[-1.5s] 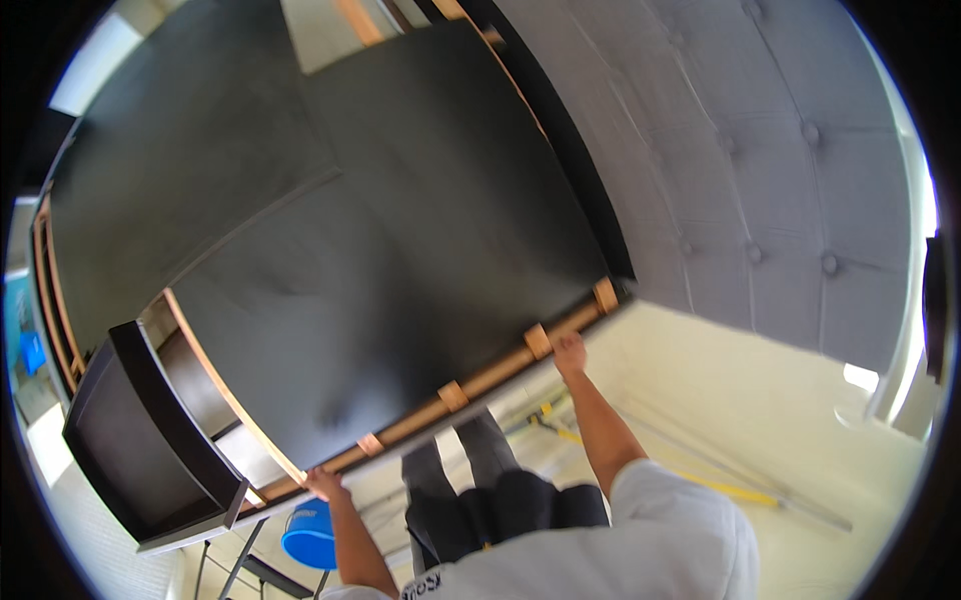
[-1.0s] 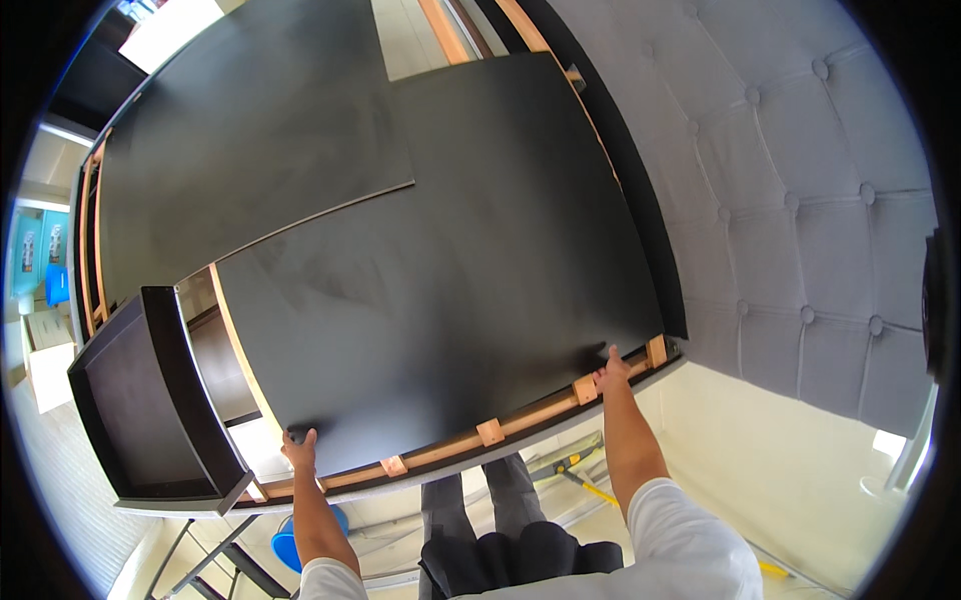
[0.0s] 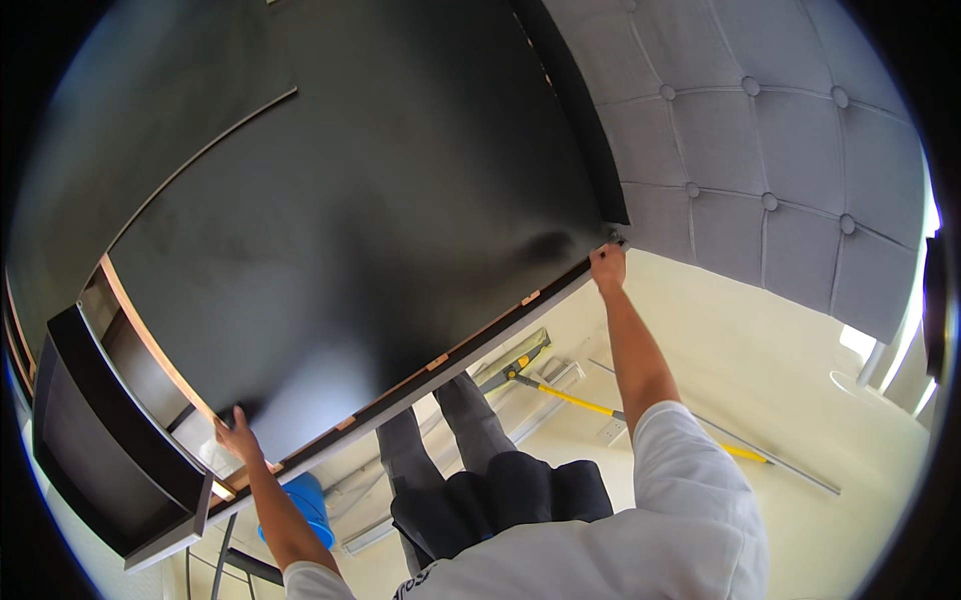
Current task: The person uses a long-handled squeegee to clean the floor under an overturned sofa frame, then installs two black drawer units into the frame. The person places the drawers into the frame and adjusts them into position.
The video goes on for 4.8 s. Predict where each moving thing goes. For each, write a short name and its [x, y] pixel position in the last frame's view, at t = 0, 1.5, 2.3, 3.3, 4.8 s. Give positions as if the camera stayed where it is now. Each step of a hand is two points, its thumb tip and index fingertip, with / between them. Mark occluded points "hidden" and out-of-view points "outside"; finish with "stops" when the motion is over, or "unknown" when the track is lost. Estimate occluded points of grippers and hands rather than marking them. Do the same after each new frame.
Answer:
black rectangular base board: [368, 187] [342, 208] [349, 210] [357, 200] [357, 200]
left hand: [237, 410]/[213, 417] [237, 386]/[207, 399] [276, 379]/[234, 398] [392, 441]/[366, 429] [329, 519]/[322, 510]
right hand: [587, 252]/[601, 247] [574, 191]/[597, 170] [558, 253]/[588, 227] [529, 358]/[529, 358] [389, 440]/[391, 435]

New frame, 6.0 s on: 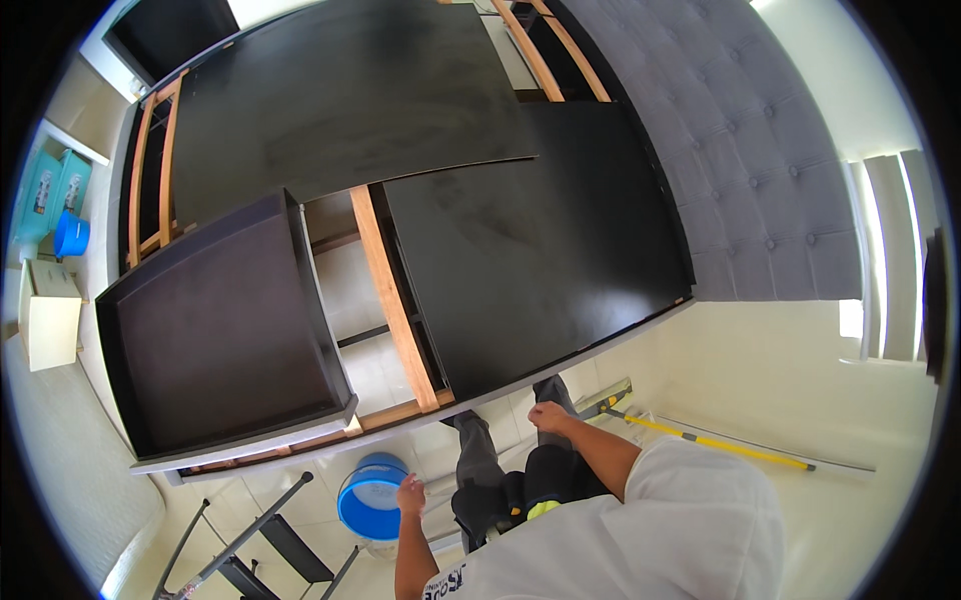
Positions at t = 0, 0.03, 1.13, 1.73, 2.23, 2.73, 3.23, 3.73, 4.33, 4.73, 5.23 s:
left hand: [421, 482]/[416, 474] [422, 481]/[417, 473] [425, 473]/[420, 463] [451, 373]/[431, 359] [446, 376]/[424, 364] [444, 381]/[427, 373] [445, 383]/[432, 384] [446, 356]/[429, 349] [439, 334]/[428, 335] [434, 336]/[414, 337] [419, 345]/[402, 345]
right hand: [529, 416]/[532, 418] [531, 416]/[533, 418] [524, 418]/[526, 421] [537, 408]/[534, 410] [537, 405]/[534, 406] [574, 396]/[572, 399] [583, 381]/[578, 381] [585, 383]/[583, 383] [562, 376]/[561, 371] [542, 329]/[547, 305] [644, 291]/[658, 278]

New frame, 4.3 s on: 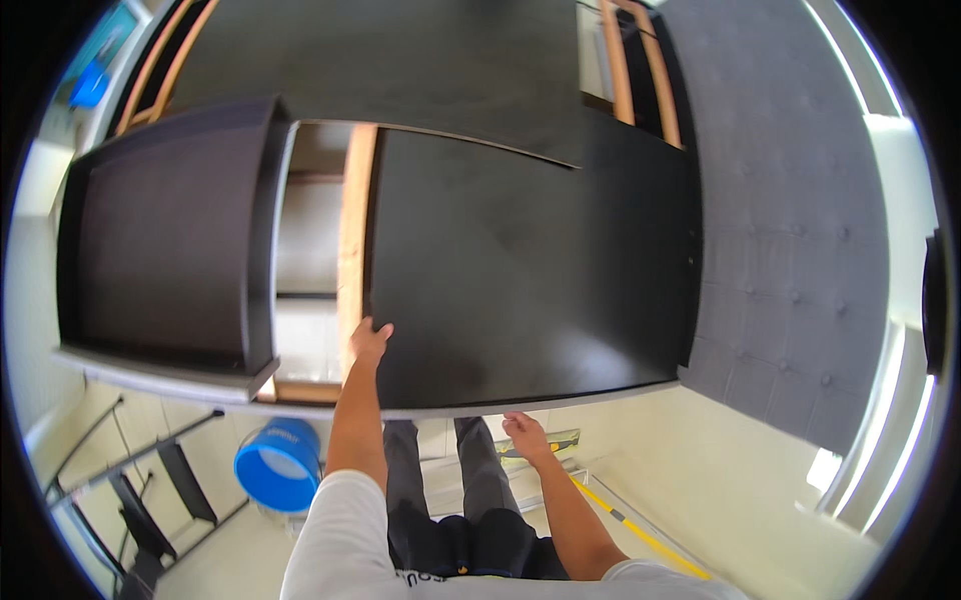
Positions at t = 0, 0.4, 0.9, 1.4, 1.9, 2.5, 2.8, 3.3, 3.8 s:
black rectangular base board: [544, 262] [550, 267] [552, 261] [570, 260] [541, 256] [547, 265] [546, 269] [522, 276] [515, 271]
left hand: [391, 326]/[379, 322] [385, 326]/[364, 318] [366, 329]/[348, 322] [341, 333]/[324, 327] [365, 343]/[347, 331] [378, 334]/[365, 326] [373, 333]/[368, 327] [351, 344]/[347, 335] [353, 341]/[338, 324]
right hand: [508, 424]/[509, 416] [507, 365]/[522, 340] [631, 359]/[650, 351] [638, 341]/[664, 342] [639, 341]/[662, 344] [573, 391]/[581, 394] [544, 389]/[532, 404] [502, 397]/[504, 403] [513, 407]/[518, 421]

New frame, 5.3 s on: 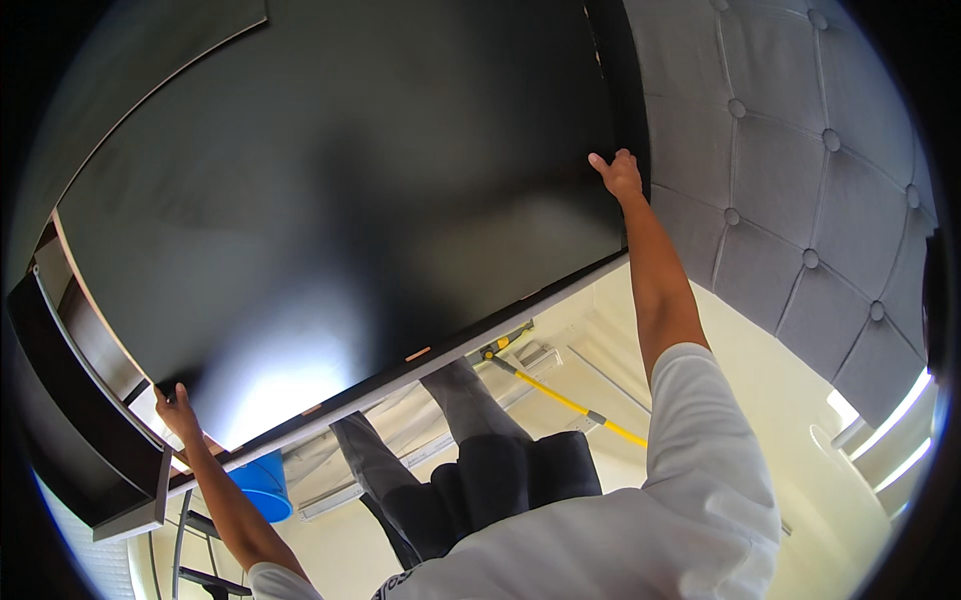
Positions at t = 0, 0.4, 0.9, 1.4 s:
black rectangular base board: [338, 172] [339, 172] [339, 155] [309, 178]
left hand: [180, 382]/[160, 378] [187, 388]/[164, 389] [214, 393]/[188, 396] [288, 471]/[271, 464]
right hand: [591, 158]/[622, 155] [592, 169]/[619, 161] [583, 164]/[611, 155] [498, 285]/[506, 254]

